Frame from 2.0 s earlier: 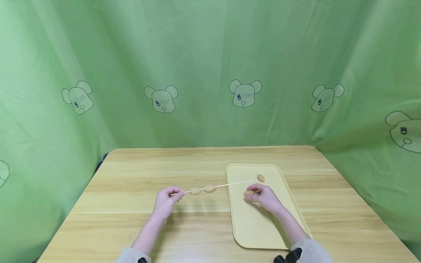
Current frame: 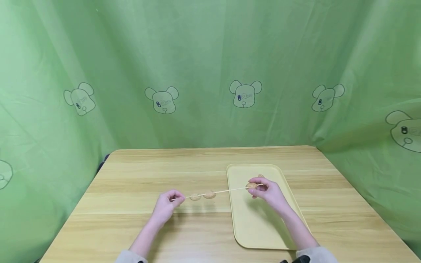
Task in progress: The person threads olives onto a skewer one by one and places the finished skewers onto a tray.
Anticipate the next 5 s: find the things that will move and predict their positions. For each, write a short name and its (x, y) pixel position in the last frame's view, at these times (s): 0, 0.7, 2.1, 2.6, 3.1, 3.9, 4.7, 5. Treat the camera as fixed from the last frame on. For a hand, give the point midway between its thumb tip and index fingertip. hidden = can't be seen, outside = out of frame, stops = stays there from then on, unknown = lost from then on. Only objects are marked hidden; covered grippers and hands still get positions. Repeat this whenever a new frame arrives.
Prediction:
tan olive: (252, 186) (251, 188) (245, 190) (244, 190) (241, 188) (234, 190) (231, 193) (230, 193)
right hand: (259, 185) (259, 187) (254, 190) (253, 190) (253, 190) (244, 190) (241, 193) (240, 193)

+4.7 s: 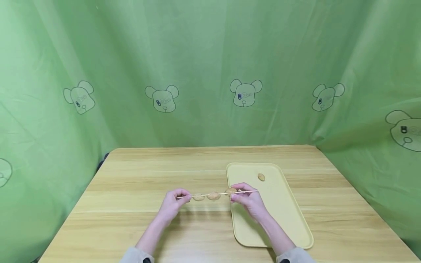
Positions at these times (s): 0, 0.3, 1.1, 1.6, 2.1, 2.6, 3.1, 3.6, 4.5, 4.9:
wooden skewer with olives: (216, 194) (217, 195) (217, 193) (211, 189) (206, 191) (204, 192) (203, 192) stops
tan olive: (231, 191) (230, 192) (231, 191) (224, 187) (220, 188) (218, 189) stops
tan olive: (261, 177) (261, 177) (261, 177) (261, 177) (261, 177) (261, 178) (255, 179) (253, 180) (255, 175) (252, 178)
left hand: (202, 196) (202, 197) (203, 196) (198, 194) (194, 194) (192, 195) stops
right hand: (241, 192) (240, 192) (241, 190) (257, 181) (272, 171) (273, 170) (272, 173) (264, 173) (263, 172) (260, 176)

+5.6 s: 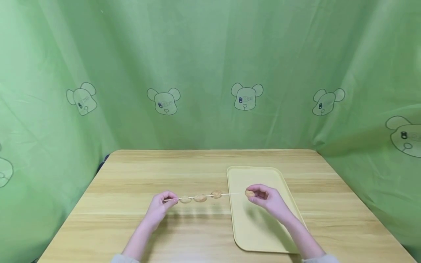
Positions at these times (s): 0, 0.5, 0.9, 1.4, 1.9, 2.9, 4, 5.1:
tan olive: (250, 193) (249, 195) (249, 196) (248, 194) (247, 195) (243, 196) (241, 191) (239, 191)
right hand: (257, 193) (257, 195) (256, 196) (255, 194) (256, 195) (250, 197) (251, 192) (249, 193)

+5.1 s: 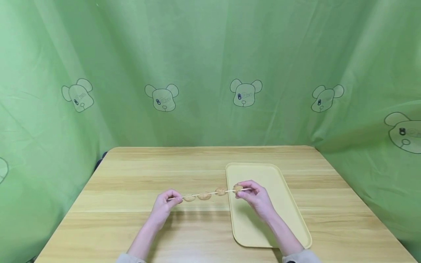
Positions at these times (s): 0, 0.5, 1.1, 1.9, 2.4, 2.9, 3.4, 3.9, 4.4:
wooden skewer with olives: (207, 194) (211, 194) (223, 198) (235, 204) (234, 192) (240, 184) (249, 184) (253, 192) (253, 196)
tan olive: (220, 191) (224, 191) (234, 190) (243, 191) (240, 178) (243, 170) (248, 171) (249, 178) (248, 184)
tan olive: (238, 188) (240, 188) (247, 182) (254, 181) (246, 167) (247, 159) (250, 160) (249, 168) (246, 175)
left hand: (193, 198) (197, 199) (209, 212) (226, 224) (233, 215) (243, 207) (257, 206) (266, 210) (268, 213)
right hand: (248, 190) (250, 188) (258, 182) (265, 181) (292, 187) (307, 205) (310, 217) stops

